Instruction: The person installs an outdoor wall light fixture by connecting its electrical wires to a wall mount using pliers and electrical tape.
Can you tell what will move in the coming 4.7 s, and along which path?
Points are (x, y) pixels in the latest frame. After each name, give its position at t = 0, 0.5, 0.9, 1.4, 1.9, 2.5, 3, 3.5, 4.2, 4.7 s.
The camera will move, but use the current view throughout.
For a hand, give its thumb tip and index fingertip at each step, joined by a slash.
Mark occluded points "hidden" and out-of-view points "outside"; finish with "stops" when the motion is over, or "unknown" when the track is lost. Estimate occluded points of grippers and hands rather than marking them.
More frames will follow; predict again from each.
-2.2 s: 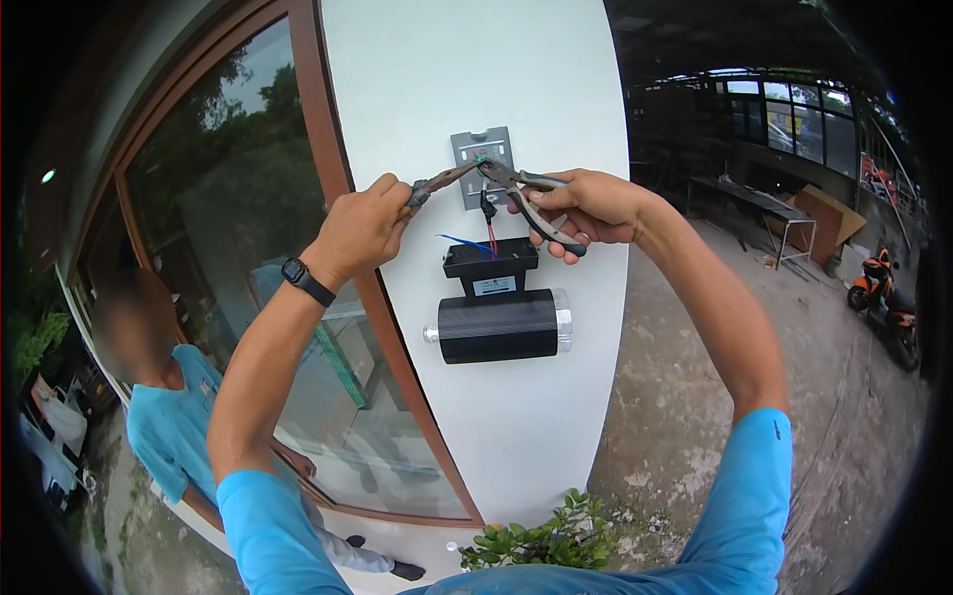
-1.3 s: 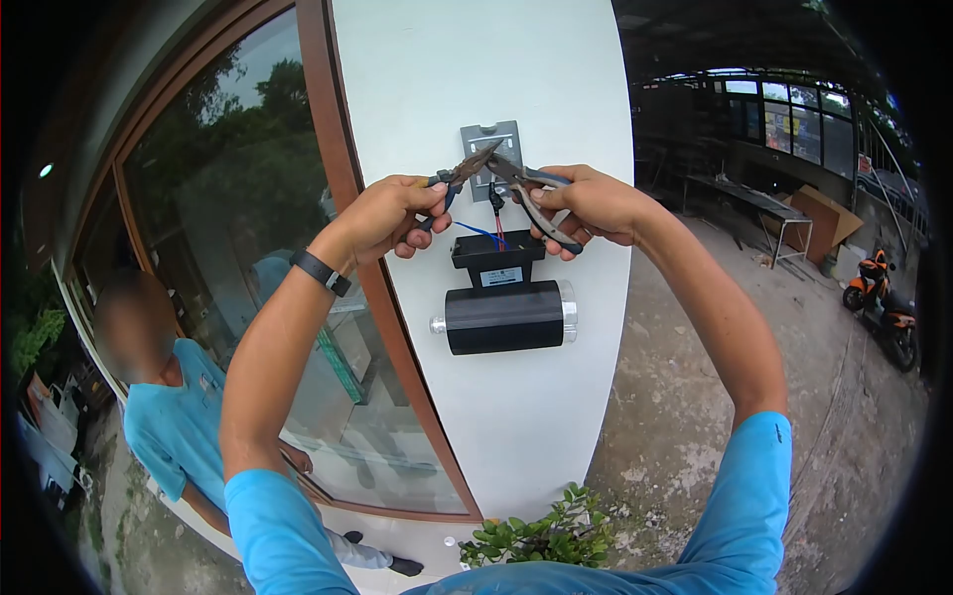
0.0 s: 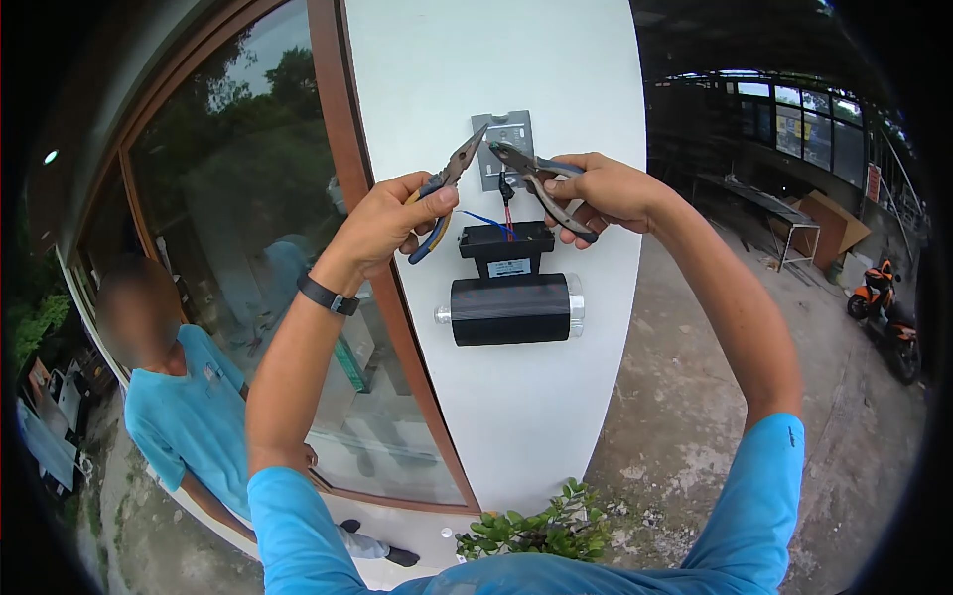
needle-nose pliers with blue and yellow handles: (445, 181) (443, 172) (470, 173) (446, 186) (447, 179) (448, 191) stops
left hand: (455, 191)/(445, 207) (455, 185)/(458, 213) (464, 179)/(473, 202) (434, 194)/(440, 218) (437, 183)/(441, 212) (443, 201)/(435, 223) (431, 199)/(443, 212) (430, 207)/(443, 221) stops
right hand: (550, 186)/(545, 193) (549, 186)/(544, 194) (547, 186)/(542, 194) (550, 186)/(543, 193) (553, 187)/(545, 192) (556, 188)/(545, 193) (557, 186)/(550, 194) (578, 197)/(561, 192) (559, 194)/(555, 207) (558, 196)/(557, 209)

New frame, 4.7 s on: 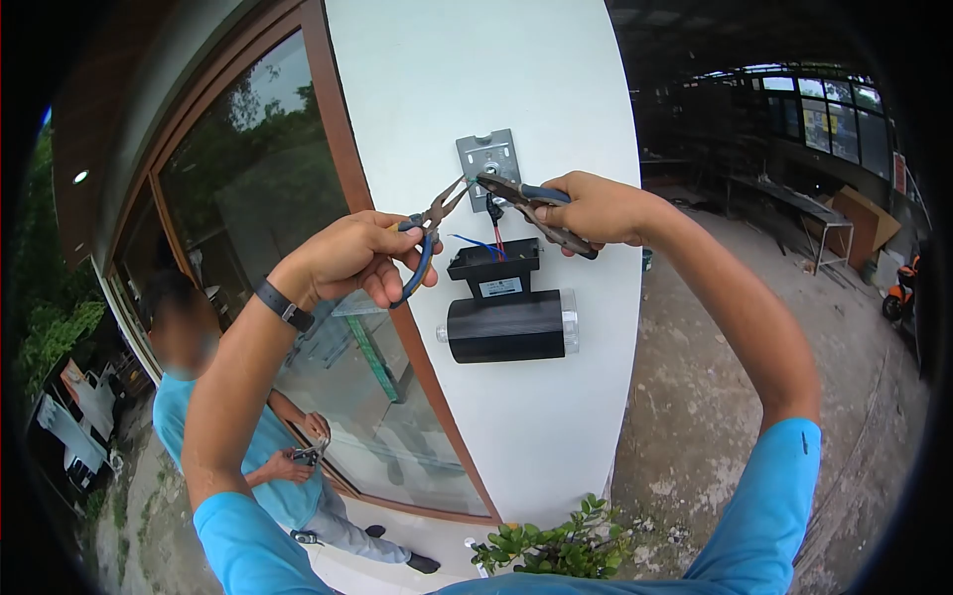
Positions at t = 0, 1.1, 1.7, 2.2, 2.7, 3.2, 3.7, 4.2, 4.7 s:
needle-nose pliers with blue and yellow handles: (426, 222) (411, 197) (433, 199) (432, 211) (423, 212) (425, 221) (420, 220) (490, 151) (394, 159)
left hand: (413, 228)/(430, 248) (383, 206)/(385, 195) (422, 215)/(424, 199) (442, 222)/(433, 243) (432, 226)/(424, 247) (432, 233)/(435, 256) (434, 227)/(406, 244) (498, 175)/(470, 191) (358, 165)/(366, 154)
right hand: (539, 214)/(542, 227) (533, 207)/(534, 224) (539, 198)/(529, 223) (529, 207)/(524, 224) (526, 210)/(526, 229) (520, 208)/(527, 229) (528, 209)/(536, 229) (522, 199)/(533, 220) (534, 198)/(542, 219)

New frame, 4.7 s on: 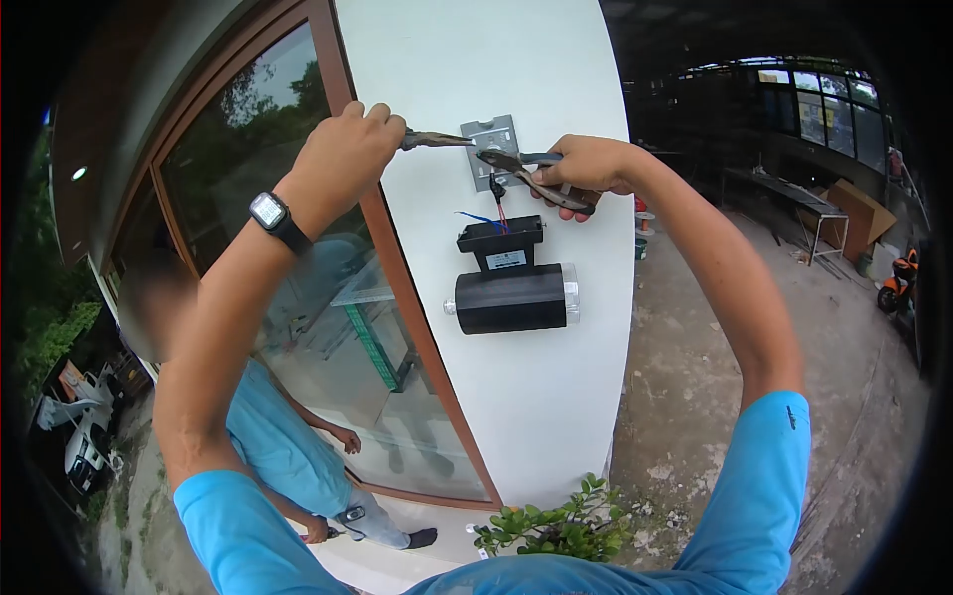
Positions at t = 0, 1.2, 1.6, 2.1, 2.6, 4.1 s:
needle-nose pliers with blue and yellow handles: (407, 140) (427, 141) (430, 140) (403, 350) (398, 473) (453, 537)
combination pliers with worn grey-blue handles: (527, 168) (532, 169) (532, 170) (532, 170) (534, 168) (450, 528)
left hand: (372, 145)/(380, 135) (392, 136)/(400, 131) (406, 132)/(403, 126) (462, 35)/(442, 72) (403, 475)/(414, 481) (451, 528)/(458, 528)
right hand: (537, 176)/(544, 196) (538, 177)/(544, 196) (535, 178)/(544, 197) (530, 177)/(544, 193) (555, 189)/(549, 188) (439, 543)/(448, 529)

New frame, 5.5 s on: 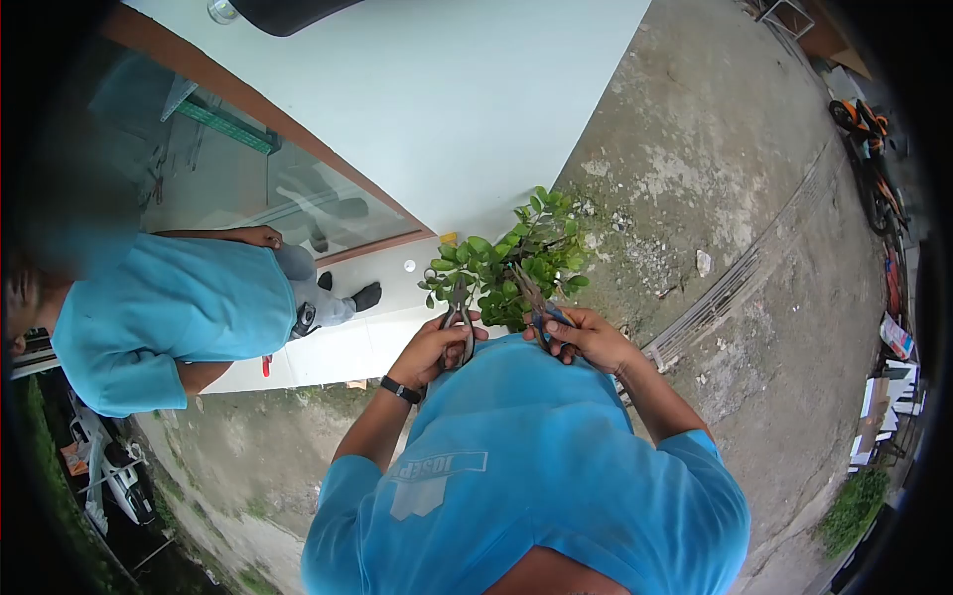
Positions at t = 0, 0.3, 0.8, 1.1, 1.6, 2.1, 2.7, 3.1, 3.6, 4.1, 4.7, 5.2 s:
needle-nose pliers with blue and yellow handles: (543, 309) (549, 303) (569, 311) (820, 118) hidden hidden hidden hidden hidden hidden hidden hidden
combination pliers with worn grey-blue handles: (459, 315) (446, 255) (420, 278) (420, 317) (404, 327) (89, 349) hidden hidden hidden hidden hidden hidden
left hand: (467, 327)/(476, 314) (475, 286)/(469, 262) (439, 292)/(431, 293) (432, 332)/(436, 329) (426, 347)/(425, 330) (147, 377)/(116, 367) unknown
right hand: (547, 324)/(531, 321) (557, 314)/(547, 320) (580, 323)/(558, 322) (829, 143)/(773, 115) unknown

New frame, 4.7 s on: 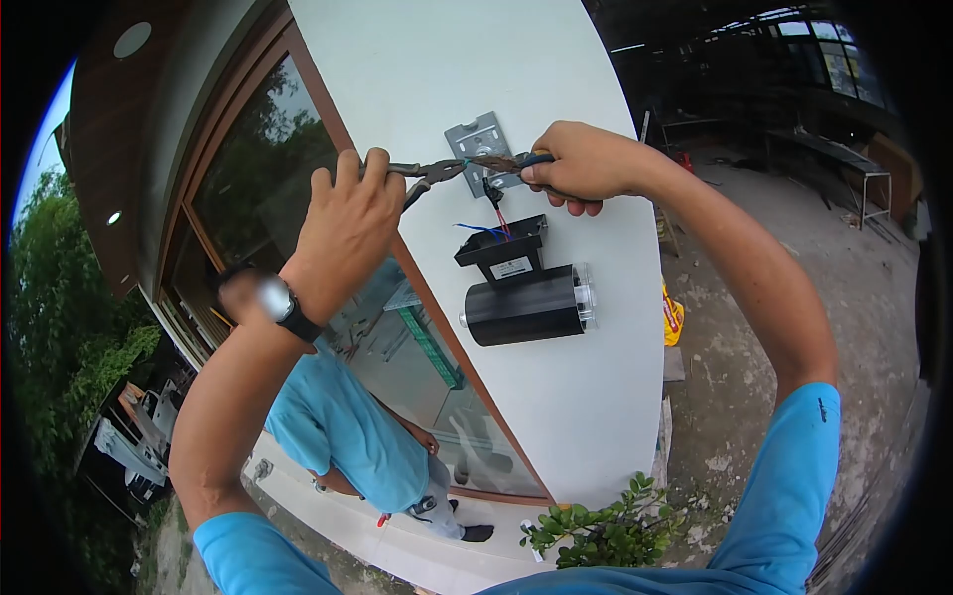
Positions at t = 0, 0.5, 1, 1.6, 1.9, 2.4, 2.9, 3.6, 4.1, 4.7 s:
combination pliers with worn grey-blue handles: (411, 177) (401, 193) (406, 180) (422, 202) (399, 187) (411, 186) (400, 189) (411, 200) (409, 179) (397, 196)
left hand: (367, 215)/(375, 193) (377, 228)/(378, 210) (363, 220)/(370, 198) (405, 218)/(398, 241) (370, 229)/(371, 201) (376, 225)/(372, 210) (370, 228)/(369, 203) (409, 231)/(400, 241) (360, 215)/(373, 185) (375, 224)/(369, 202)

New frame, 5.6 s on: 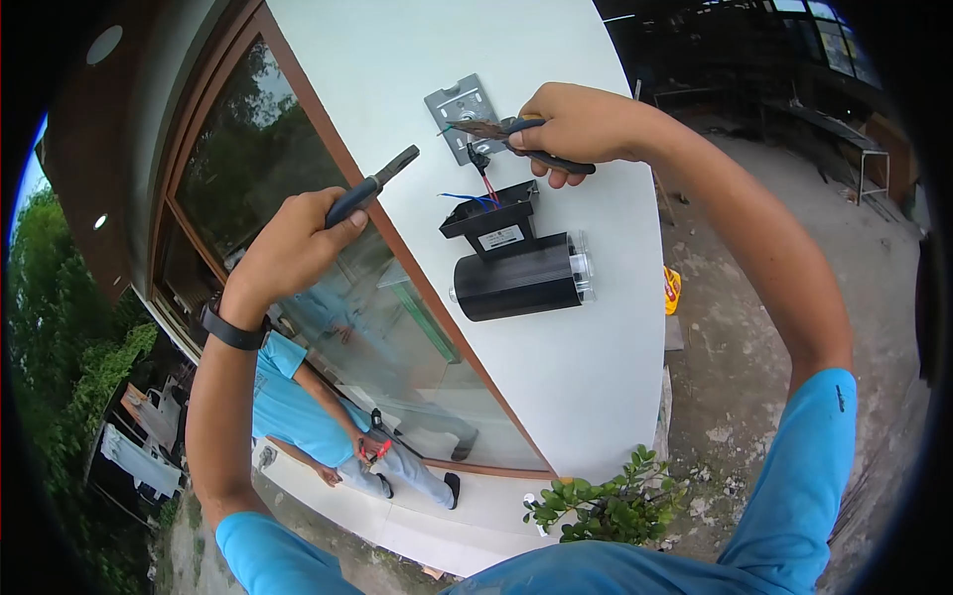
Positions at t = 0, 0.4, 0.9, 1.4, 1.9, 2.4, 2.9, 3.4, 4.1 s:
needle-nose pliers with blue and yellow handles: (509, 131) (627, 305) (585, 510) (528, 514) (489, 524) (481, 518) (475, 536) (494, 557) (466, 489)
combination pliers with worn grey-blue handles: (366, 189) (482, 475) (475, 508) (470, 528) (466, 561) (488, 516) (478, 527) (540, 535) (489, 509)
left hand: (360, 218)/(347, 233) (487, 488)/(495, 492) (515, 590)/outside (477, 530)/(475, 540) (465, 552)/(465, 574) (486, 531)/(480, 519) (476, 530)/(482, 532) (500, 555)/(501, 560) (469, 491)/(470, 498)
right hand: (515, 137)/(533, 155) (632, 324)/(620, 320) (587, 518)/(582, 524) (526, 509)/(525, 518) (485, 517)/(487, 525) (481, 518)/(479, 528) (468, 524)/(471, 534) (531, 538)/(533, 542) (477, 513)/(482, 506)

